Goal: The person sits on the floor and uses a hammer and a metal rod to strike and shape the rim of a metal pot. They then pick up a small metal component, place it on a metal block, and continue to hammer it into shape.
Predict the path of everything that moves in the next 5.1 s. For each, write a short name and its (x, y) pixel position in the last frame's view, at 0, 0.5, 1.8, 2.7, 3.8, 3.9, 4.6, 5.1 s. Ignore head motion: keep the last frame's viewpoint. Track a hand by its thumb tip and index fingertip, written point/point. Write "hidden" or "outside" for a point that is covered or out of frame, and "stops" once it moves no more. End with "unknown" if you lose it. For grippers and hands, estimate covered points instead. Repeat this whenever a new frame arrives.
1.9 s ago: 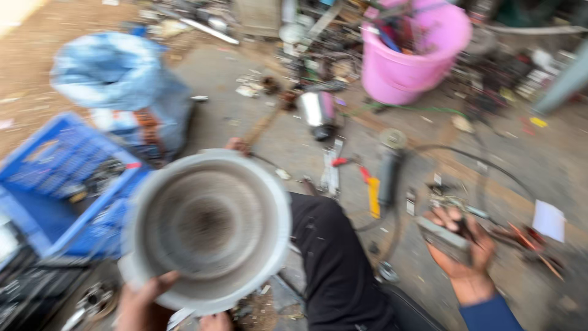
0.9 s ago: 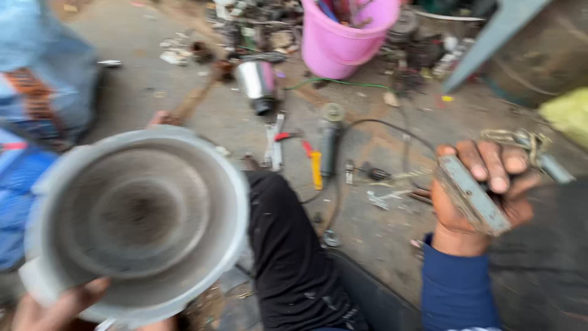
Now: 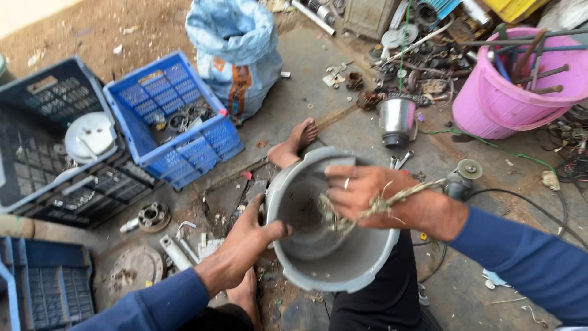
aluminium pressure cooker pot: (331, 222) (328, 188) (225, 192) (201, 209) (214, 218) (230, 220) (182, 234) (186, 233)
grey metal bracket with tangled string: (338, 216) (323, 230) (477, 327) hidden hidden hidden (476, 312) (476, 312)
small round metal component: (423, 296) (423, 296) (423, 296) (423, 296) (436, 259) (447, 275) (497, 290) (543, 259)
left hand: (285, 230)/(262, 197) (286, 219)/(253, 177) (253, 259)/(244, 260) (239, 276)/(232, 270) (170, 265)/(151, 234) (179, 262)/(172, 239) (238, 265)/(235, 266) (235, 263)/(232, 266)
right hand: (353, 209)/(339, 203) (325, 218)/(317, 214) (475, 319)/(485, 320) (409, 241)/(409, 232) (440, 253)/(440, 247) (448, 264)/(454, 261) (513, 274)/(491, 271) (525, 263)/(526, 249)

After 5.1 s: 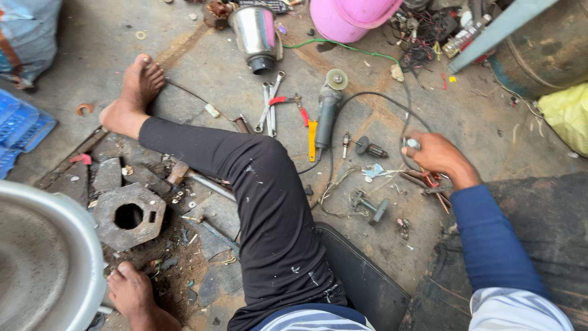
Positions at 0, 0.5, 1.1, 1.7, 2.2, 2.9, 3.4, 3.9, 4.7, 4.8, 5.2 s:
aluminium pressure cooker pot: (44, 257) (81, 229) (42, 215) outside outside stops
small round metal component: (413, 143) (222, 201) hidden hidden (220, 231) (205, 231) (87, 265) (78, 275) (71, 277) (70, 275) (99, 252)
left hand: (126, 265)/(126, 268) outside outside outside outside/(90, 324) outside (84, 308)/(71, 257) (69, 300)/(62, 274) (72, 303)/(41, 282) (71, 300)/(40, 280) (85, 269)/(81, 247)
right hand: (400, 153)/(399, 138) (223, 214)/(214, 197) (217, 232)/(205, 222) (210, 230)/(196, 218) (215, 229)/(198, 215) (200, 229)/(192, 219) (122, 247)/(112, 223) (131, 250)/(116, 240) (129, 263)/(104, 244) (128, 265)/(104, 244) (139, 241)/(129, 232)

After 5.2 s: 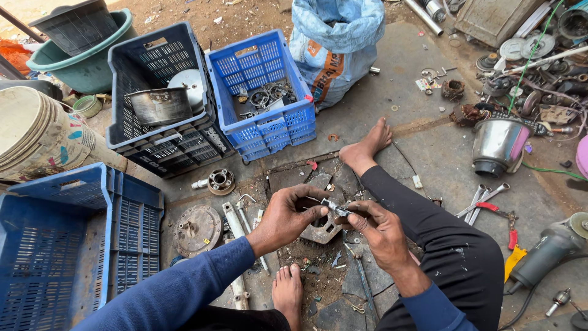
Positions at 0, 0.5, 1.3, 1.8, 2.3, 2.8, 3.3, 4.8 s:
small round metal component: (334, 208) (345, 226) (346, 218) (345, 213) (341, 222) (326, 213) (309, 216) (305, 220)
steel chisel rod: (366, 285) (366, 285) (366, 285) (366, 285) (366, 285) (366, 285) (366, 285) (351, 264)
left hand: (327, 212)/(327, 198) (329, 239)/(329, 227) (326, 213)/(334, 222) (328, 215)/(331, 219) (325, 239)/(329, 225) (315, 230)/(312, 216) (308, 229)/(298, 217) (347, 264)/(348, 267)
right hand: (352, 218)/(346, 209) (347, 227)/(340, 220) (347, 223)/(342, 217) (346, 220)/(340, 219) (337, 228)/(335, 218) (333, 233)/(336, 213) (334, 233)/(339, 217) (383, 247)/(389, 233)

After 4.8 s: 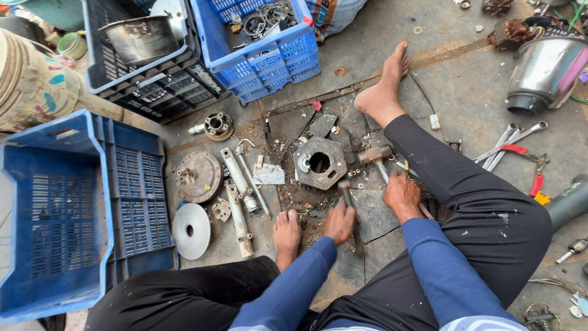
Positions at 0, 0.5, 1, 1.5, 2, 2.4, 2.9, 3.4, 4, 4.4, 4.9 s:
steel chisel rod: (350, 210) (287, 156) (282, 150) (285, 150) (286, 149) (285, 150) (276, 148) (267, 156) (263, 157) (267, 162) (267, 160)
rusty hammer: (388, 178) (387, 181) (388, 180) (388, 180) (387, 180) (382, 182) (355, 165) (318, 169) (312, 165) (317, 170) (307, 168)
left hand: (350, 207)/(351, 210) (292, 151)/(282, 148) (290, 148)/(284, 146) (295, 149)/(290, 148) (298, 150)/(293, 146) (301, 153)/(296, 149) (299, 150)/(295, 148) (297, 154)/(295, 146) stops
right hand: (390, 190)/(398, 175) (388, 190)/(398, 176) (390, 192)/(399, 177) (389, 193)/(399, 177) (384, 193)/(397, 177) (375, 185)/(385, 179) (358, 161)/(351, 167) (321, 162)/(334, 165) (318, 161)/(334, 165) (317, 166)/(332, 167) (308, 165)/(325, 161)

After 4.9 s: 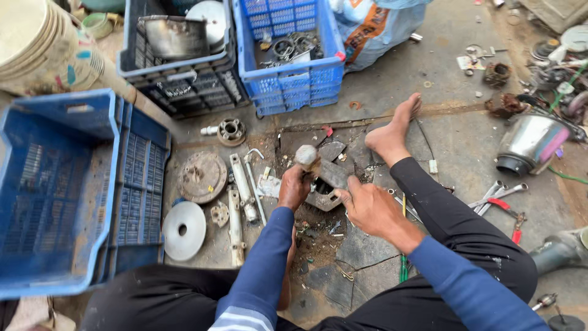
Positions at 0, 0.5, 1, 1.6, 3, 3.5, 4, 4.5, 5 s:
steel chisel rod: (308, 176) (309, 176) (301, 167) (298, 172) (312, 179) (317, 183) (314, 181) stops
rusty hammer: (345, 188) (346, 189) (381, 212) (377, 224) (370, 222) (373, 203) (385, 195) (361, 191) (351, 196)
left hand: (313, 179)/(312, 170) (312, 177)/(312, 173) (313, 172)/(306, 171) (314, 177)/(304, 174) (323, 182)/(316, 174) (325, 186)/(319, 172) (321, 185)/(317, 172) stops
right hand: (337, 187)/(351, 185) (338, 189)/(351, 191) (378, 208)/(375, 223) (379, 216)/(373, 229) (372, 214)/(369, 229) (376, 212)/(375, 207) (386, 207)/(381, 210) (369, 210)/(370, 205) (363, 212)/(368, 211)

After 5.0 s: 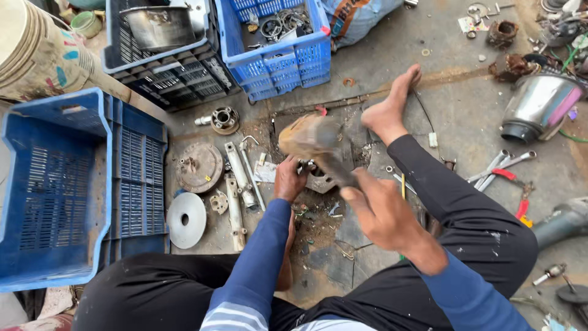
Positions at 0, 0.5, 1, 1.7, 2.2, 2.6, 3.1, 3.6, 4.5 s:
steel chisel rod: (303, 166) (304, 164) (297, 175) (344, 252) (355, 262) stops
rusty hammer: (345, 179) (348, 165) (345, 186) (385, 216) (386, 211) stops
left hand: (311, 171)/(311, 160) (311, 172)/(308, 160) (305, 173)/(303, 165) (357, 244)/(346, 237) (333, 190)/(332, 192) (281, 134)/(280, 129) (290, 127)/(295, 115) (283, 134)/(281, 121) (271, 84)/(272, 72)
right hand: (350, 197)/(356, 196) (346, 184)/(350, 180) (346, 193)/(354, 196) (372, 209)/(376, 213) (374, 202)/(388, 202) (337, 182)/(333, 178) (323, 181)/(324, 183) (321, 183)/(322, 184) (337, 197)/(336, 179)

